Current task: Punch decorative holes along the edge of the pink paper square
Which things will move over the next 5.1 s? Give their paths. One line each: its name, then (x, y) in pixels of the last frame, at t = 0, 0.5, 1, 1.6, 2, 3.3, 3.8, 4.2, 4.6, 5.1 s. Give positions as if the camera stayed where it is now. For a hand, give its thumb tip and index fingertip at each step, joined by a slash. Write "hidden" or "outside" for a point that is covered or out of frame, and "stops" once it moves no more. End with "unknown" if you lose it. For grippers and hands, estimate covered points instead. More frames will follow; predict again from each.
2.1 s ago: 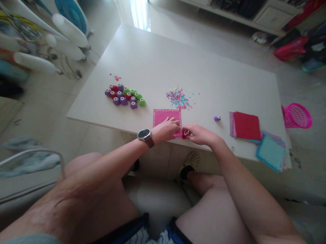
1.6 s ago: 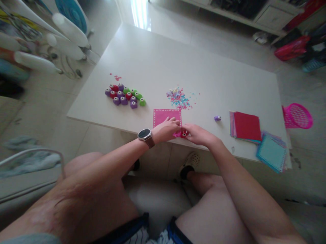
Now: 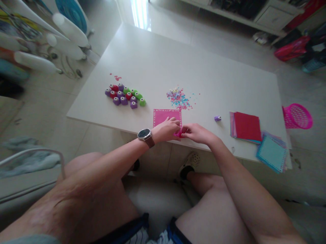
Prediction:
red craft punch: (182, 133) (182, 132) (183, 134) (182, 133) (181, 132) (195, 131) (195, 132) (195, 132) (195, 132) (210, 125)
left hand: (180, 140)/(176, 135) (184, 137)/(176, 136) (178, 140)/(177, 135) (176, 140)/(176, 136) (183, 135)/(178, 134) (176, 136)/(176, 134) (176, 136)/(177, 133) (175, 134)/(176, 133) (174, 134)/(177, 133) (174, 130)/(176, 131)
right hand: (180, 136)/(180, 137) (181, 136)/(182, 136) (181, 136)/(183, 133) (181, 136)/(182, 134) (181, 136)/(181, 133) (197, 132)/(194, 131) (190, 118)/(191, 118) (195, 120)/(189, 117) (192, 122)/(189, 120) (211, 129)/(207, 127)

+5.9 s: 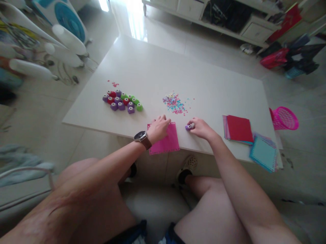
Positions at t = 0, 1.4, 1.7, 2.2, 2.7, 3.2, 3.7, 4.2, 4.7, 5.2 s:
purple craft punch: (188, 127) (183, 129) (183, 129) (180, 130) (179, 131) (178, 131) (179, 130) (186, 130) (193, 130) (192, 132)
left hand: (166, 133)/(169, 126) (169, 137)/(172, 131) (170, 137)/(172, 131) (170, 137)/(172, 131) (169, 138)/(171, 134) (169, 138)/(172, 133) (180, 129)/(171, 133) (171, 136)/(171, 133) stops
right hand: (191, 129)/(187, 128) (184, 132)/(185, 130) (185, 132)/(185, 130) (183, 133)/(181, 133) (179, 131)/(179, 132) (178, 130)/(178, 131) (177, 131)/(181, 130) (186, 131)/(187, 128) (195, 131)/(190, 129) (192, 126)/(186, 117)

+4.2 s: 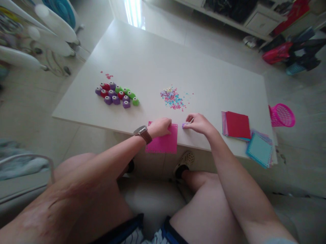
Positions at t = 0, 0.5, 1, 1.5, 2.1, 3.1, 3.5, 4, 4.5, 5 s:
red craft punch: (207, 131) (207, 131) (207, 131) (207, 131) (207, 131) (207, 131) (194, 129) (186, 128) (183, 122) (183, 123)
purple craft punch: (184, 126) (191, 126) (191, 128) (190, 128) (178, 120) (133, 104) stops
left hand: (168, 132)/(169, 128) (168, 132)/(169, 129) (168, 132)/(169, 129) (167, 132)/(169, 129) (184, 123)/(179, 121) (159, 115)/(160, 112) (169, 127)/(169, 120) (166, 129)/(168, 126) (167, 124)/(173, 119) (167, 125)/(173, 119)
right hand: (184, 127)/(185, 124) (193, 127)/(188, 125) (191, 122)/(185, 112) (192, 128)/(188, 126) (178, 126)/(175, 122) (213, 120)/(209, 119) (195, 130)/(192, 130) (188, 130)/(185, 130) (185, 124)/(186, 124) (185, 125)/(187, 125)

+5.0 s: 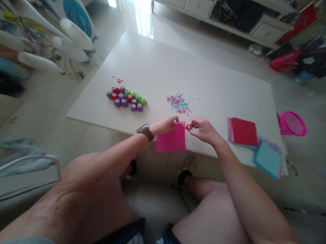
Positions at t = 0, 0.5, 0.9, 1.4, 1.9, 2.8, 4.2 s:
red craft punch: (188, 127) (188, 128) (187, 130) (187, 132) (185, 133) (183, 132) (189, 131)
left hand: (172, 129)/(178, 123) (171, 128)/(178, 123) (171, 128)/(178, 124) (170, 129)/(177, 124) (171, 129)/(178, 125) (176, 135)/(176, 134) (178, 129)/(176, 131)
right hand: (190, 130)/(192, 129) (190, 130)/(192, 129) (188, 132)/(189, 132) (187, 133)/(190, 133) (187, 134)/(186, 134) (183, 133)/(183, 133) (186, 132)/(191, 129)

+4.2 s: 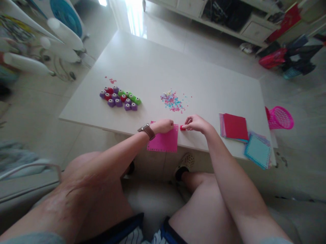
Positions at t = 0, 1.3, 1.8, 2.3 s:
pink paper square: (163, 137) (163, 137) (169, 135) (168, 133)
red craft punch: (182, 127) (188, 123) (183, 121) hidden
left hand: (172, 126)/(171, 129) (169, 131)/(170, 131) (184, 124)/(182, 124) (142, 113)/(146, 111)
right hand: (180, 129)/(185, 126) (187, 127)/(182, 121) (183, 127)/(179, 122) (155, 141)/(151, 138)

